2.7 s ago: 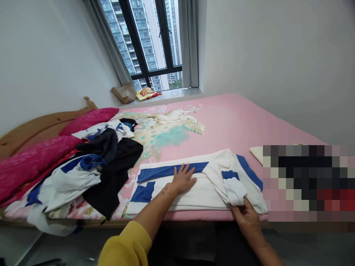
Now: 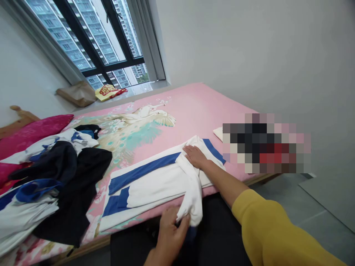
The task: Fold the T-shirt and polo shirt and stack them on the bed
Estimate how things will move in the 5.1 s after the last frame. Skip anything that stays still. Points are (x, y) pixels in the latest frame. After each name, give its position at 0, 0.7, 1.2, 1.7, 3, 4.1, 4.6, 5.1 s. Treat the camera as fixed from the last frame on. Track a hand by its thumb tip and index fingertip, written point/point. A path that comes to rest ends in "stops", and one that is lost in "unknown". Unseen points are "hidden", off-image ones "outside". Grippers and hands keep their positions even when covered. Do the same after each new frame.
white polo shirt with blue collar and cuffs: (164, 181) (166, 181) (167, 181) (170, 181) (172, 185) (167, 187) (167, 184) (167, 184)
left hand: (186, 217)/(190, 211) (206, 231)/(195, 219) (209, 228)/(211, 230) (203, 245)/(198, 237) (193, 228)/(194, 222) (190, 217)/(189, 212) (186, 210)/(188, 207) (196, 222)/(195, 213)
right hand: (186, 155)/(183, 148) (187, 155)/(185, 148) (187, 155)/(185, 148) (187, 155)/(184, 149) (217, 219)/(216, 225) (206, 190)/(208, 194) (205, 184)/(205, 189) (202, 191)/(202, 194)

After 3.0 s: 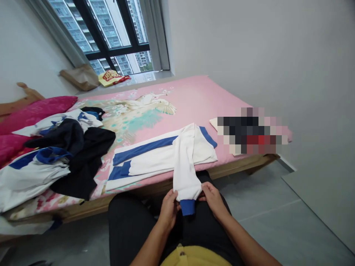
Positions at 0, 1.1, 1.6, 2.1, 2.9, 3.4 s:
left hand: (180, 189)/(182, 187) (179, 182)/(179, 180) (176, 178)/(178, 177) (183, 186)/(184, 183) (185, 201)/(184, 194) (182, 195)/(184, 199)
right hand: (200, 183)/(199, 189) (194, 164)/(196, 168) (194, 160)/(194, 164) (191, 165)/(191, 168) (187, 207)/(189, 195) (189, 205)/(187, 200)

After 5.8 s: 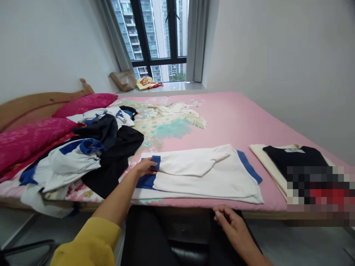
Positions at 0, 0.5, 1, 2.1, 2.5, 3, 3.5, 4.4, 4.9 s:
white polo shirt with blue collar and cuffs: (193, 174) (193, 174) (190, 174) (188, 169) (183, 171) (186, 173) (191, 174) stops
left hand: (160, 161)/(158, 160) (156, 162)/(153, 157) (203, 175)/(204, 172) (160, 165)/(159, 157) (156, 164)/(156, 155) (158, 163)/(157, 155) (157, 161)/(155, 157) (135, 179)/(138, 170) (142, 178)/(145, 169)
right hand: (216, 212)/(214, 214) (214, 199)/(213, 202) (230, 153)/(226, 153) (192, 161)/(195, 153) (193, 164)/(198, 153) (198, 167)/(205, 156) (201, 160)/(210, 153) (153, 172)/(154, 164) (153, 173)/(154, 164)

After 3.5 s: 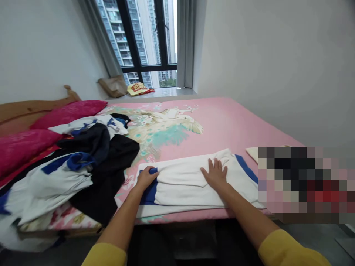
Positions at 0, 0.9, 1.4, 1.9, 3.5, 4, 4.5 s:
white polo shirt with blue collar and cuffs: (193, 183) (197, 186) (196, 185) (194, 184) (226, 173) stops
left hand: (157, 172)/(154, 168) (134, 195)/(136, 184) (142, 192)/(144, 181) (160, 184)/(157, 175) (228, 169)/(224, 161) (234, 174)/(228, 161) (236, 177)/(228, 162)
right hand: (202, 168)/(210, 159) (154, 186)/(154, 176) stops

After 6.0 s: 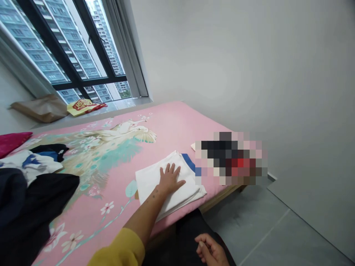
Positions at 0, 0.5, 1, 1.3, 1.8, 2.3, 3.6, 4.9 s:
white polo shirt with blue collar and cuffs: (169, 183) (169, 181) (170, 182) (170, 182) (170, 182) (171, 186) (169, 186) (124, 166)
left hand: (184, 178)/(179, 165) (193, 185)/(185, 167) (190, 176)/(182, 163) (200, 192)/(193, 172) (188, 172)/(180, 159) (183, 179)/(176, 166) (145, 189)/(154, 185) (96, 179)/(98, 171)

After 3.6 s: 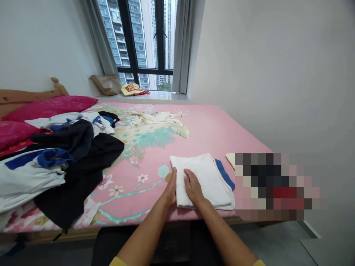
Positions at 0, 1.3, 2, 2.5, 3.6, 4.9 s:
white polo shirt with blue collar and cuffs: (202, 181) (173, 147) (168, 165) (173, 188) (170, 188) (174, 186)
left hand: (181, 174)/(186, 174) (156, 148)/(155, 143) (144, 191)/(154, 183) (145, 217)/(158, 206) (155, 181)/(149, 172) (154, 188)/(148, 179)
right hand: (186, 177)/(184, 171) (183, 131)/(182, 129) (188, 169)/(188, 165) (208, 192)/(200, 187) (177, 186)/(181, 175) (196, 191)/(203, 180)

